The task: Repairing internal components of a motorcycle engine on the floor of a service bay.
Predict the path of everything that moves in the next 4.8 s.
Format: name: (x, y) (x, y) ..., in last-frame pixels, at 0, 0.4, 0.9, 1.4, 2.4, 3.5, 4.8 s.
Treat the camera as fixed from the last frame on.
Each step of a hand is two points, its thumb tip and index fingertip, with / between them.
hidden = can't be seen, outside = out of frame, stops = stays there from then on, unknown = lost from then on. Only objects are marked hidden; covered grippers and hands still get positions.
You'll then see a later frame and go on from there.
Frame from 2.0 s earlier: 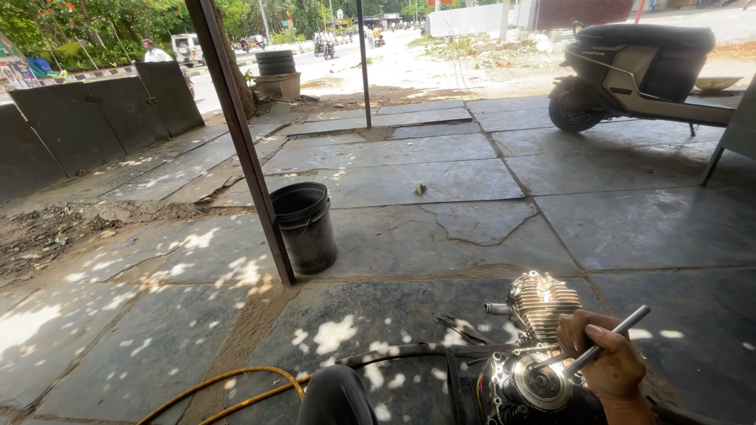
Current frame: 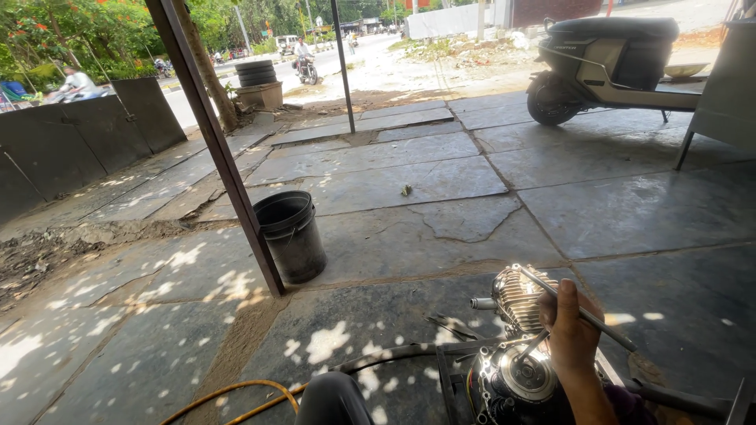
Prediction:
metal T-handle socket wrench: (563, 313) (576, 325) (575, 330) (557, 327) (530, 314) stops
left hand: (110, 151)/(1, 92) (190, 70)/(182, 80) (301, 208)/(317, 210) (530, 359)/(532, 349) (529, 352)/(529, 340) (523, 346)/(525, 340) (528, 344)/(527, 327)
right hand: (567, 285)/(543, 309) (574, 306)/(563, 331) (563, 305)/(545, 306) (534, 313)/(537, 330) (520, 329)/(527, 318) (516, 328)/(524, 320) (520, 333)/(523, 321)

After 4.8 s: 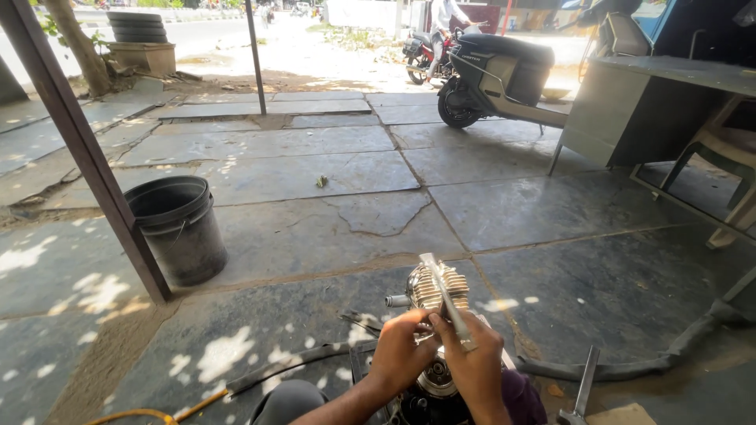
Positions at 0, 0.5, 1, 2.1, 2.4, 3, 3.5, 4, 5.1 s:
metal T-handle socket wrench: (445, 307) (453, 321) (464, 315) (461, 312) (450, 307) (443, 315) (462, 330) (451, 337) (451, 337)
left hand: (442, 333)/(442, 316) (444, 348)/(436, 333) (451, 349)/(439, 329) (450, 338)/(442, 333) (437, 329)/(441, 325) (428, 346)/(435, 310) (441, 349)/(445, 344) (442, 350)/(438, 351) (437, 356)/(437, 351)
right hand: (435, 322)/(438, 310) (437, 329)/(445, 319) (443, 320)/(452, 315) (445, 318)/(455, 310) (443, 320)/(440, 305) (453, 326)/(435, 306) (440, 319)/(446, 326) (436, 318)/(440, 337) (438, 312)/(437, 336)

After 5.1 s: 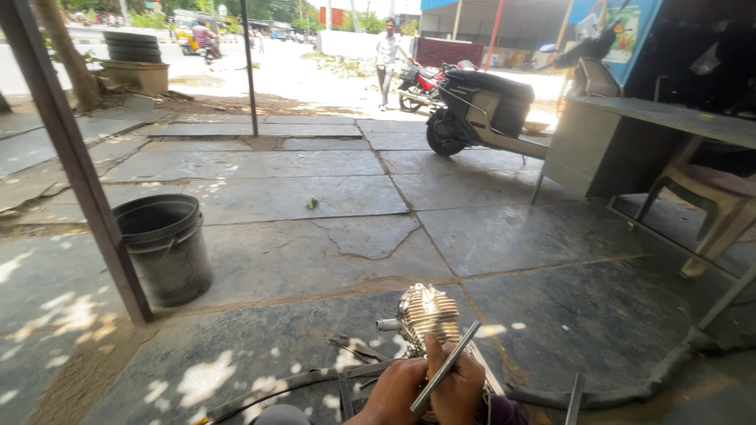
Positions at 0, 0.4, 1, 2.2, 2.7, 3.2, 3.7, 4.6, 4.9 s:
metal T-handle socket wrench: (444, 367) (454, 371) (436, 364) (451, 375) (444, 387) (460, 403) (457, 362) (430, 381) (506, 363)
left hand: (431, 386)/(430, 381) (437, 386)/(438, 383) (425, 388)/(430, 386) (431, 414)/(416, 419) (434, 408)/(420, 415) (437, 413)/(418, 416) (437, 408)/(419, 412) outside unknown
right hand: (432, 341)/(431, 365) (435, 350)/(435, 362) (473, 363)/(429, 353) (455, 359)/(443, 362) (446, 372)/(436, 372) (463, 393)/(460, 398) (450, 350)/(456, 354) outside outside

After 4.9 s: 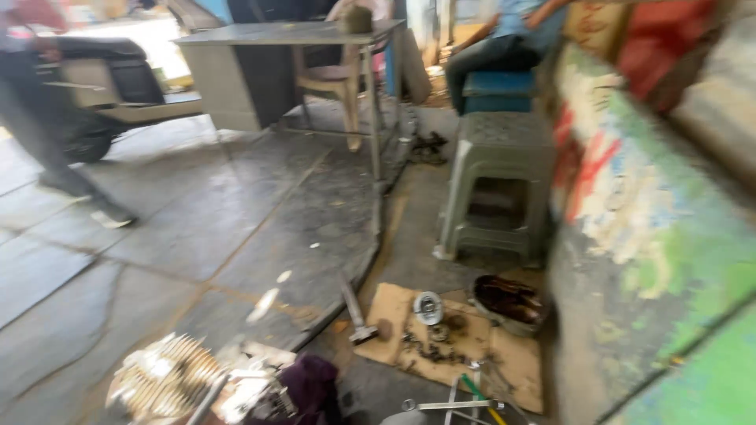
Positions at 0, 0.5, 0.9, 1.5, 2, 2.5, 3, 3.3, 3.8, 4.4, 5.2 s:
metal T-handle socket wrench: (207, 401) outside outside outside outside outside outside outside outside outside outside
right hand: (308, 372)/(300, 399) outside outside outside outside outside outside outside outside outside outside

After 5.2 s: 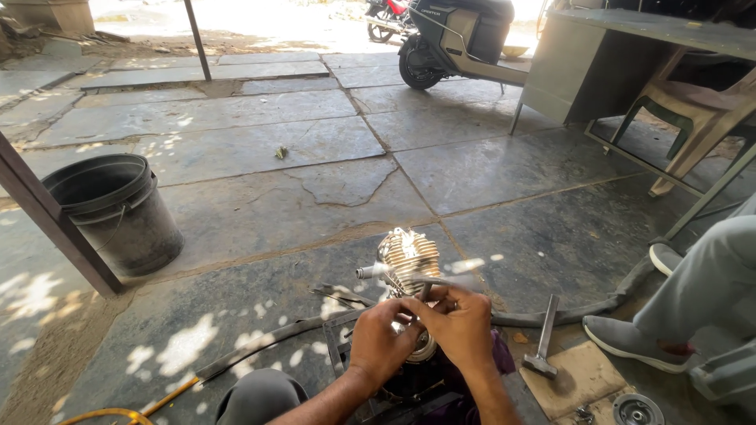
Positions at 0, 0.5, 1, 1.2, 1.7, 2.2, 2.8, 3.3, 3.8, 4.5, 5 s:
metal T-handle socket wrench: (425, 283) (424, 277) (426, 285) (425, 292) (419, 310) (422, 310) (427, 311) (432, 313) (430, 314) (438, 313) (436, 312)
left hand: (420, 321)/(416, 304) (421, 318)/(413, 302) (414, 316)/(416, 304) (415, 322)/(417, 313) (418, 328)/(416, 316) (415, 331)/(415, 320) (420, 329)/(412, 321) (419, 332)/(417, 321) (419, 331)/(412, 326) (416, 331)/(413, 323) (420, 331)/(414, 330)
right hand: (408, 303)/(416, 295) (418, 300)/(418, 285) (421, 302)/(419, 269) (431, 306)/(410, 290) (410, 319)/(407, 314) (399, 296)/(406, 312) (431, 315)/(417, 317) (405, 292)/(414, 316) (437, 323)/(418, 318) (396, 299)/(410, 315) (424, 318)/(423, 323)

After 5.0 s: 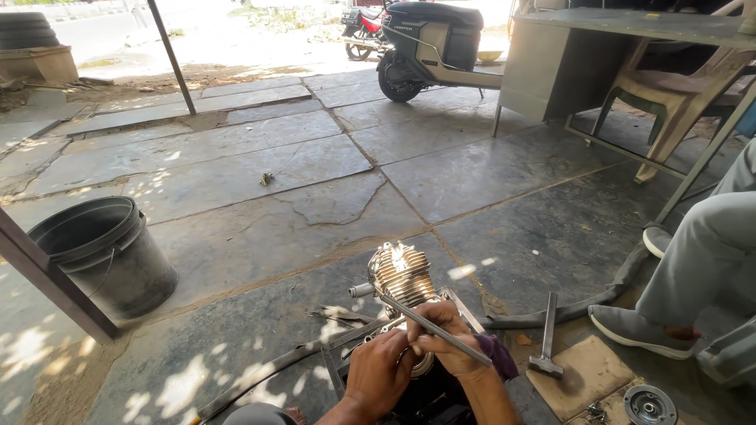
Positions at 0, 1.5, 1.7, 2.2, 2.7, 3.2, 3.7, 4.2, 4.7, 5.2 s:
metal T-handle socket wrench: (430, 329) (426, 320) (414, 330) (440, 317) (444, 323) (433, 319) (421, 315) (419, 324) (502, 309) (460, 327)
left hand: (417, 349)/(411, 349) (408, 341)/(408, 336) (408, 345)/(410, 331) (414, 339)/(411, 337) (415, 340)/(412, 337) (413, 343)/(414, 330) (412, 338)/(407, 333) (417, 342)/(410, 339) (407, 348)/(411, 331) (413, 367)/(419, 354)
right hand: (417, 336)/(418, 342) (416, 329)/(397, 326) (421, 326)/(404, 320) (404, 302)/(399, 324) (437, 288)/(431, 271) (411, 300)/(440, 266) (423, 326)/(410, 310) (414, 321)/(408, 320) (507, 303)/(499, 299) (458, 323)/(450, 317)

